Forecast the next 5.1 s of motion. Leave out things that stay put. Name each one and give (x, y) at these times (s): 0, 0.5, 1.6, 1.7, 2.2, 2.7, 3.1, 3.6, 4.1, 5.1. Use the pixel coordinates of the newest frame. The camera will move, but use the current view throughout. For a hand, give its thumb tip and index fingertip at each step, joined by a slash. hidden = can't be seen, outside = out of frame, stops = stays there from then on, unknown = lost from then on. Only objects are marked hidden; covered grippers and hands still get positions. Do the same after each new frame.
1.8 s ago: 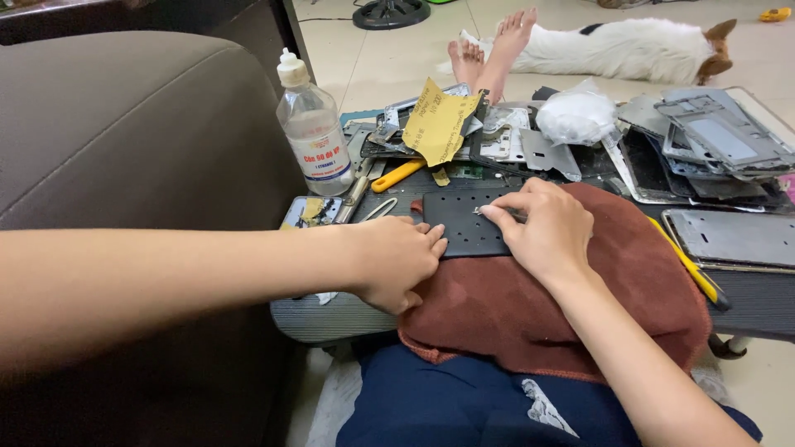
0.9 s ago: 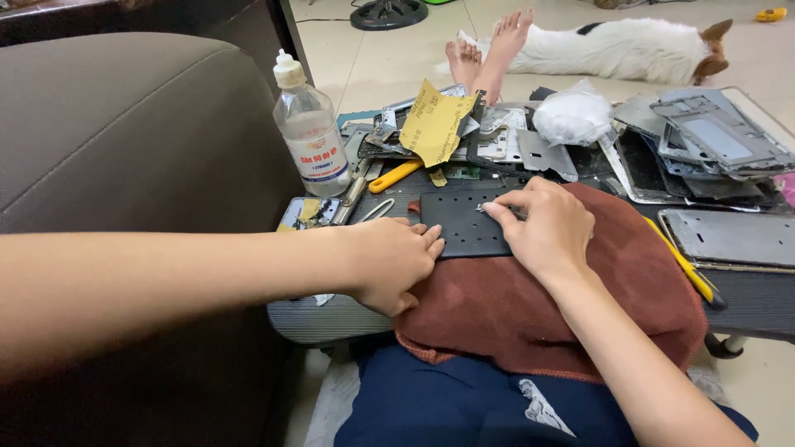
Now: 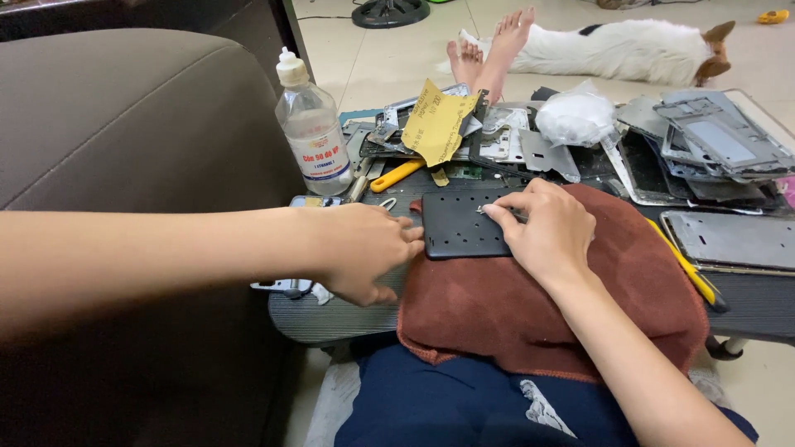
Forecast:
left hand: (387, 295)/(411, 243) (417, 291)/(443, 242) (408, 290)/(430, 243) (410, 292)/(431, 243) (396, 292)/(419, 245) (398, 294)/(422, 242) (407, 291)/(433, 241) (405, 292)/(429, 241) (414, 302)/(433, 249) (388, 298)/(418, 247)

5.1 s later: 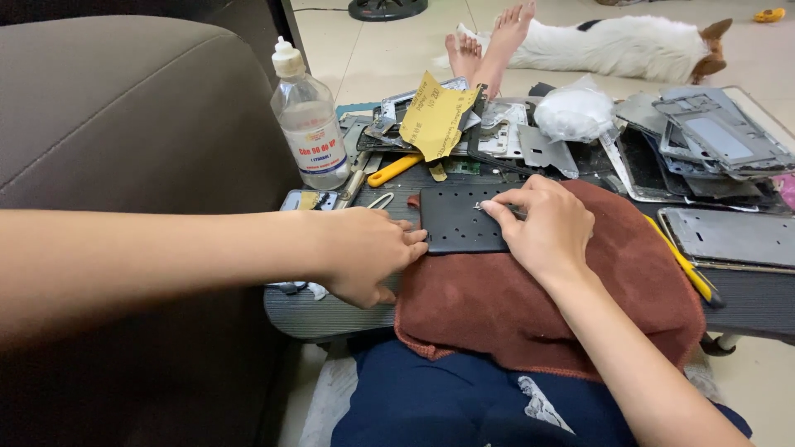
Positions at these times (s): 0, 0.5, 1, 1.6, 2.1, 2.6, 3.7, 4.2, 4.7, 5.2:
left hand: (386, 294)/(416, 243) (395, 296)/(423, 244) (411, 297)/(407, 273) (399, 296)/(404, 256) (436, 295)/(440, 265) (400, 295)/(423, 245) (418, 288)/(422, 260) (399, 286)/(402, 256) (401, 289)/(402, 259) (429, 283)/(427, 260)

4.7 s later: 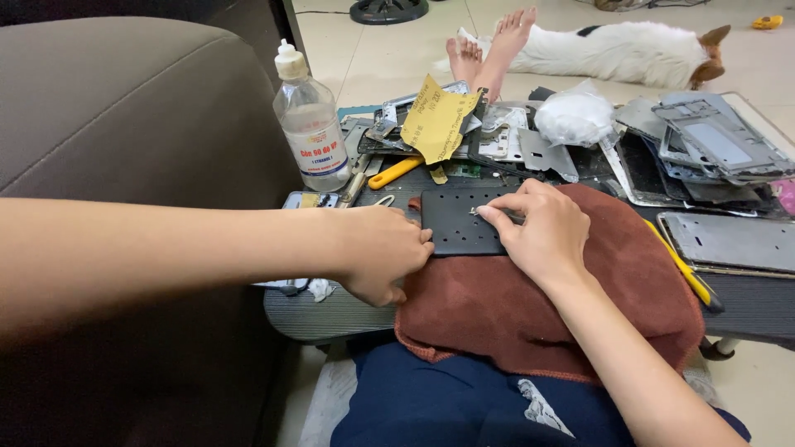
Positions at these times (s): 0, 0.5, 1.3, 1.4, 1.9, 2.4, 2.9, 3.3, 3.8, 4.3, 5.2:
left hand: (401, 291)/(402, 261) (429, 284)/(427, 262) (392, 289)/(392, 256) (392, 288)/(391, 257) (391, 286)/(389, 252) (409, 294)/(432, 238) (394, 298)/(419, 245) (391, 298)/(416, 245) (394, 299)/(422, 246) (393, 295)/(416, 252) (387, 298)/(408, 258)

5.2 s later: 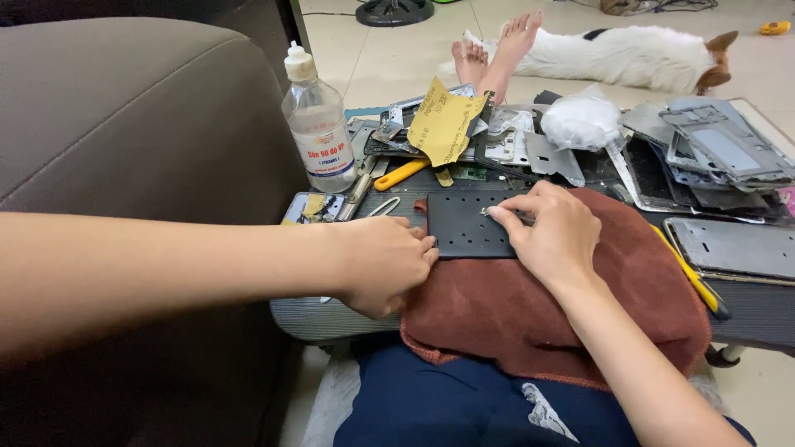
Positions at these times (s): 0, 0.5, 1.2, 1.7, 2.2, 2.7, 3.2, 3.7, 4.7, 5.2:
left hand: (396, 297)/(416, 257) (388, 300)/(399, 269) (426, 296)/(429, 273) (442, 286)/(448, 261) (422, 302)/(433, 270) (414, 304)/(427, 277) (414, 288)/(445, 261) (415, 295)/(440, 262) (436, 285)/(445, 267) (435, 301)/(443, 274)

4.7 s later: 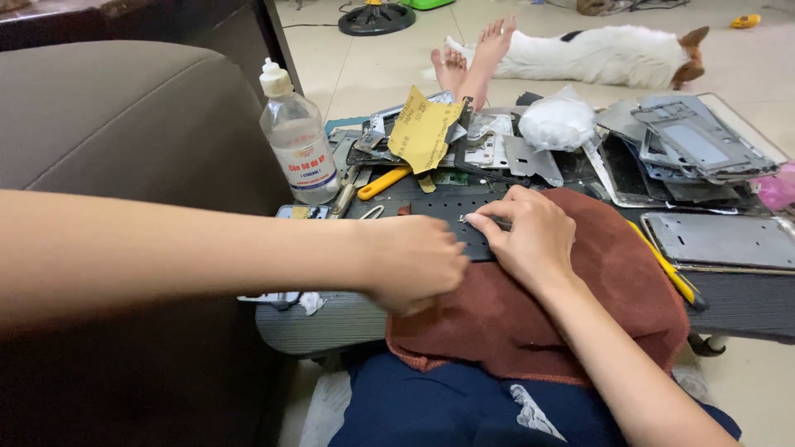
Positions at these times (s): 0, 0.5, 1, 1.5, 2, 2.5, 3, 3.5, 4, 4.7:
left hand: (422, 290)/(431, 271) (422, 305)/(430, 278) (432, 291)/(436, 264) (404, 300)/(407, 268) (418, 312)/(442, 267) (394, 311)/(428, 265) (417, 292)/(440, 248) (414, 307)/(447, 262) (411, 319)/(448, 268) (407, 321)/(440, 274)

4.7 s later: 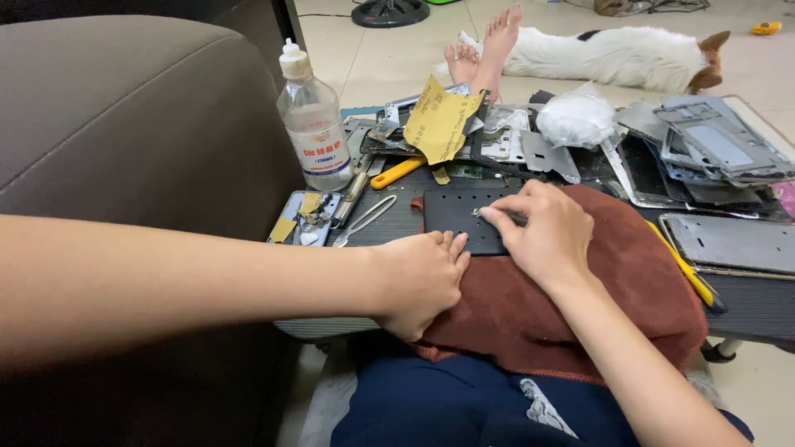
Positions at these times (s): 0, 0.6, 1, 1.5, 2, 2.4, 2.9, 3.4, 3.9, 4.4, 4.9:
left hand: (415, 315)/(449, 269) (418, 315)/(451, 268) (420, 314)/(454, 267) (417, 312)/(452, 266) (392, 309)/(392, 278) (421, 295)/(420, 274) (397, 304)/(402, 270) (409, 305)/(426, 266) (413, 319)/(452, 264) (397, 301)/(437, 256) (392, 305)/(430, 259)

